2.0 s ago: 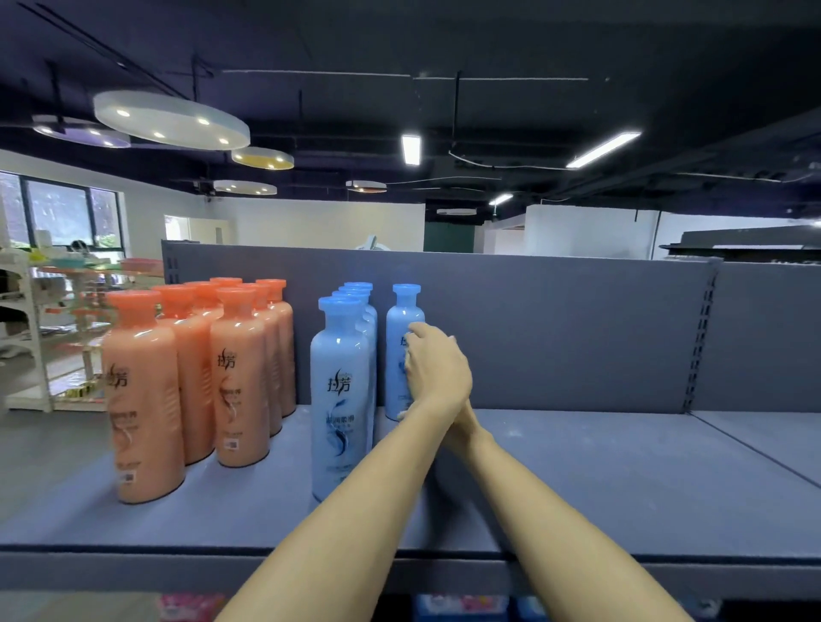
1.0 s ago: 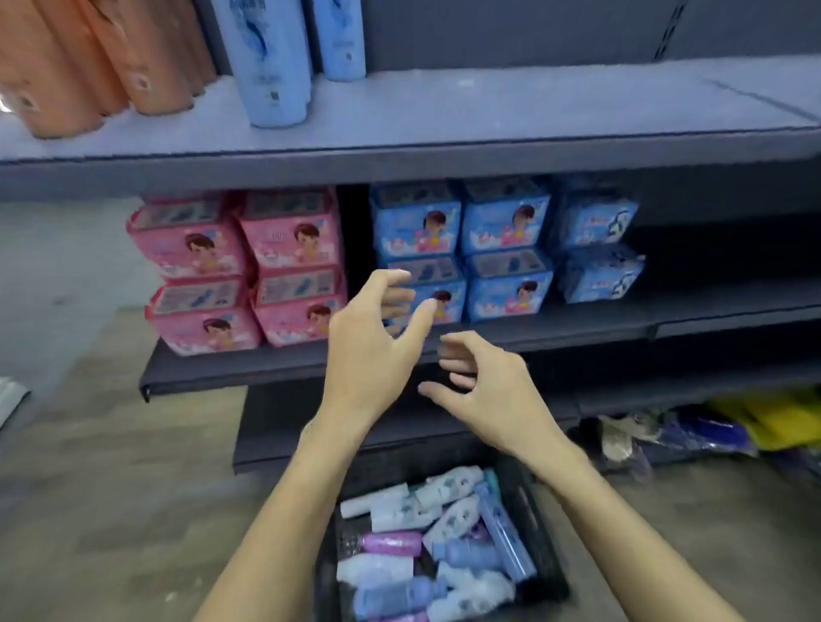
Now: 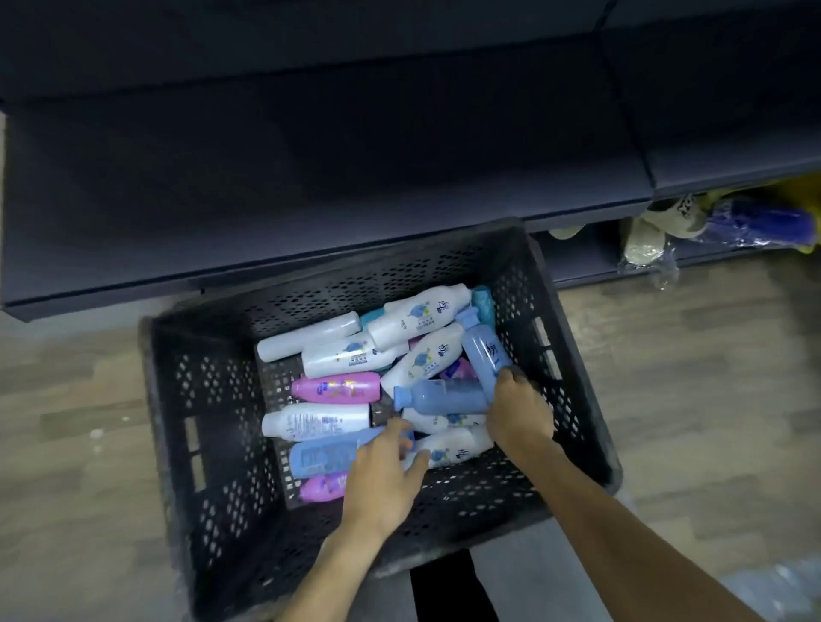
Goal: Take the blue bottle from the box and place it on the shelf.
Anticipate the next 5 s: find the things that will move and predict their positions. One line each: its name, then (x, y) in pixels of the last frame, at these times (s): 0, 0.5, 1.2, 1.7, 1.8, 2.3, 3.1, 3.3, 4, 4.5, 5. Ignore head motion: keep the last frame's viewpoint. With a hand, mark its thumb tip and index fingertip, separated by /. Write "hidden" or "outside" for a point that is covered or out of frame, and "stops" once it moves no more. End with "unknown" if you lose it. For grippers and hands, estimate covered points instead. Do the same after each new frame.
blue bottle: (486, 355) (483, 363) (405, 278) hidden hidden hidden hidden hidden hidden hidden hidden
left hand: (428, 446)/(417, 424) (431, 450)/(426, 434) (447, 281)/(376, 235) unknown
right hand: (496, 406)/(506, 372) (479, 410)/(502, 388) (366, 385)/(419, 323) unknown

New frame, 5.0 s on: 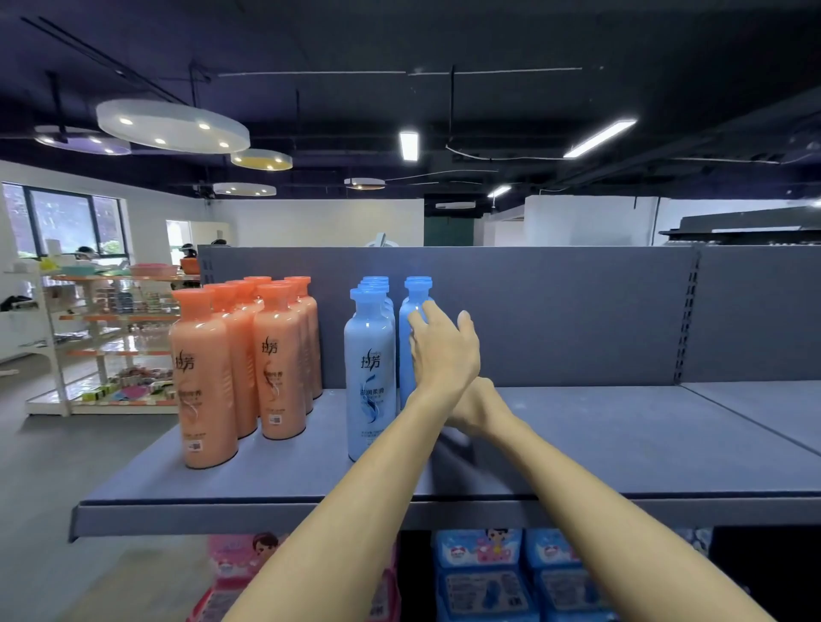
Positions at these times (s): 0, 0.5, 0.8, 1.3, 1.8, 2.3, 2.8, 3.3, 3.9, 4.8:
left hand: (460, 311)/(436, 310) (465, 397)/(452, 362) (491, 496)/(484, 455) outside outside outside outside outside outside outside
right hand: (427, 412)/(445, 403) (474, 539)/(476, 492) (480, 614)/(482, 554) outside outside outside outside outside outside outside

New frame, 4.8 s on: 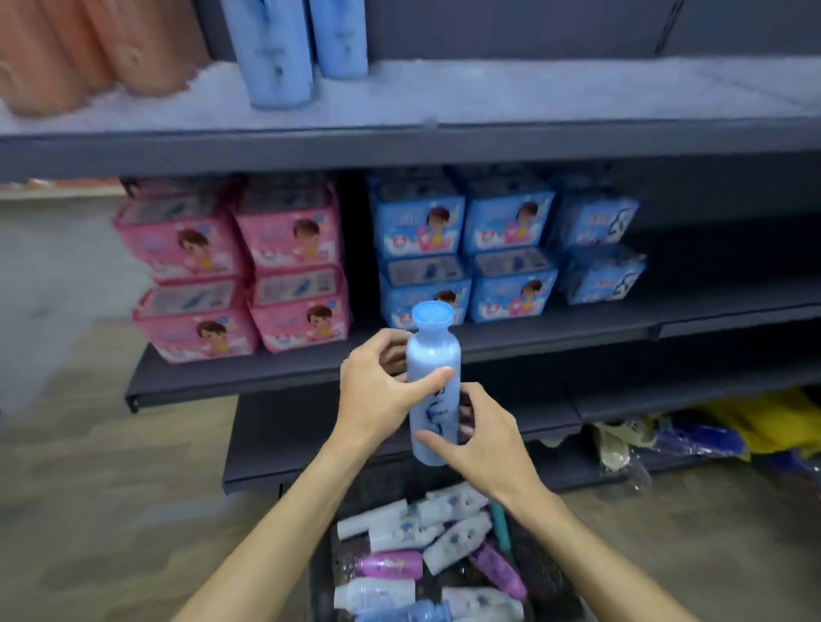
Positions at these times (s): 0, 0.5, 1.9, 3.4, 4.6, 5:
blue bottle: (434, 382) (417, 38) outside outside hidden hidden
left hand: (449, 374)/(424, 349) outside outside outside (400, 460)/(401, 439) (399, 566)/(394, 552)
right hand: (420, 432)/(440, 398) (393, 183)/(439, 138) (328, 28)/(377, 18) (324, 30)/(365, 25) (432, 480)/(441, 457) (445, 582)/(455, 564)

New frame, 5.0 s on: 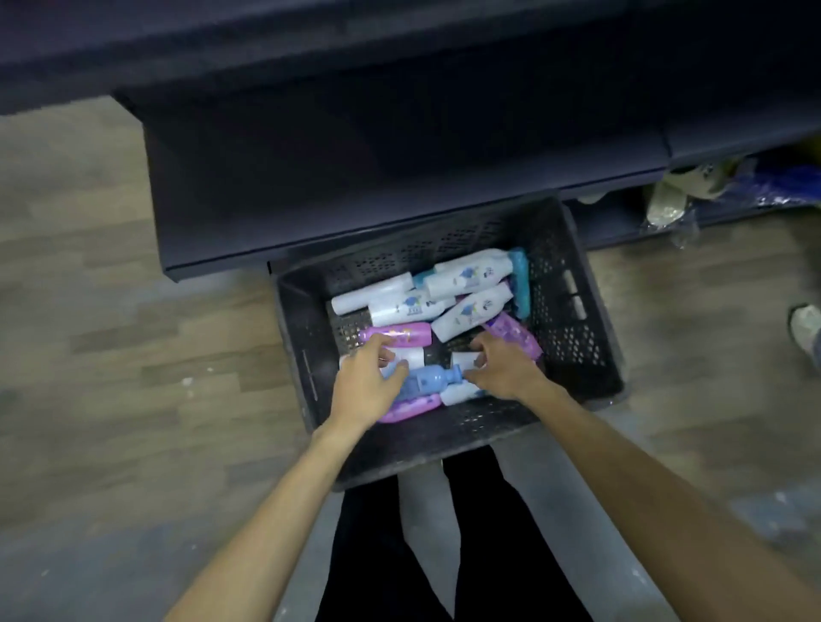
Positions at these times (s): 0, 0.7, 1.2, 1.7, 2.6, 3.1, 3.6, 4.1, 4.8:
blue bottle: (418, 382) (409, 382) (426, 373) (451, 303) hidden hidden hidden hidden hidden
left hand: (405, 363)/(397, 346) (414, 399)/(423, 381) (430, 391)/(423, 360) (452, 339)/(469, 277) unknown
right hand: (463, 373)/(474, 350) (463, 382)/(471, 369) (467, 388)/(477, 372) (449, 357)/(443, 299) unknown

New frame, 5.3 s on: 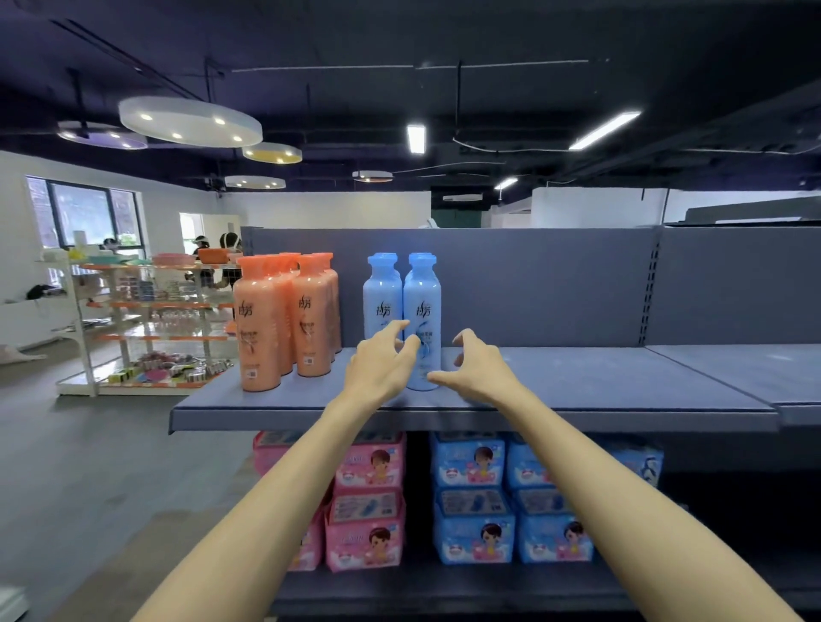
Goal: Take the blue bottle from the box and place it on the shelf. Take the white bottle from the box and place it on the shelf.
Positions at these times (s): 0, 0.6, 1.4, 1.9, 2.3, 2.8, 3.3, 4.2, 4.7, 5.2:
white bottle: outside outside outside outside outside outside outside outside (597, 415) (526, 355)
white bottle: outside outside outside outside outside outside outside outside (686, 432) (610, 360)
left hand: (411, 333)/(408, 318) (505, 621)/(499, 586) outside outside outside outside outside outside (641, 457)/(582, 427) (558, 379)/(517, 358)
right hand: (428, 374)/(455, 346) outside/(544, 605) outside outside outside outside outside outside/(603, 600) (668, 425)/(677, 384) (594, 353)/(608, 326)

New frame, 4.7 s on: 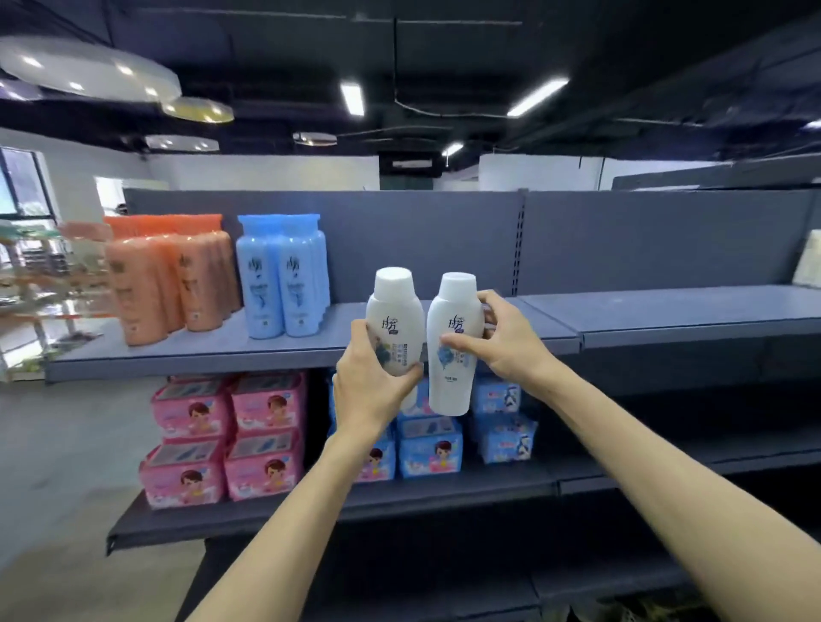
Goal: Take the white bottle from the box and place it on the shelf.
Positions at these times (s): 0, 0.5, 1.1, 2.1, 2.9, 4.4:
white bottle: (395, 336) (369, 300) (367, 279) (358, 266) hidden hidden
white bottle: (454, 344) (425, 297) (408, 275) (408, 271) (360, 268) (348, 280)
left hand: (424, 365)/(381, 345) (391, 316)/(357, 300) (383, 291)/(356, 278) (372, 282)/(348, 272) (361, 288)/(345, 272) (348, 411)/(339, 392)
right hand: (443, 340)/(460, 310) (414, 292)/(431, 271) (401, 271)/(414, 253) (405, 279)/(413, 262) (360, 297)/(368, 284) (368, 419)/(372, 394)

